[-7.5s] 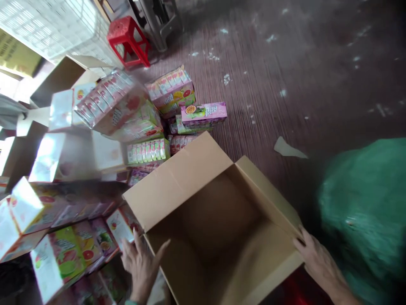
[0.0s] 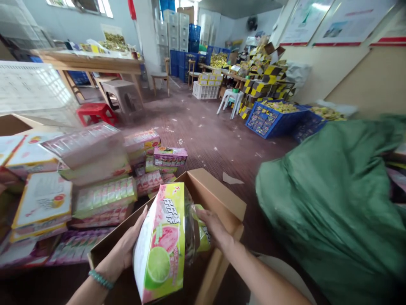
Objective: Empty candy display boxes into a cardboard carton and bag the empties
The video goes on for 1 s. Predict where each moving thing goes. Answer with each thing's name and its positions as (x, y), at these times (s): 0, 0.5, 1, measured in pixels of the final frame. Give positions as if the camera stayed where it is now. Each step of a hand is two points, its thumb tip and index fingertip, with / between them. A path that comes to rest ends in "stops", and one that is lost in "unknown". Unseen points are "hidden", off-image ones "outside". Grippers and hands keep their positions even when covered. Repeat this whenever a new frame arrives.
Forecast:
green and pink candy display box: (165, 240) (170, 240) (152, 211)
left hand: (154, 208)/(168, 218) (152, 212)/(155, 219) (134, 205)/(147, 206)
right hand: (196, 207)/(192, 216) (189, 215)/(190, 226) (185, 204)/(183, 202)

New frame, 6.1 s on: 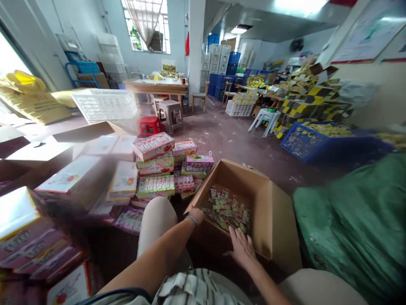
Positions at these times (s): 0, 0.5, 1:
open brown cardboard carton: (241, 212) (230, 203) (219, 171)
right hand: (231, 249)/(227, 230) (230, 232)/(231, 233) (198, 162)/(197, 160)

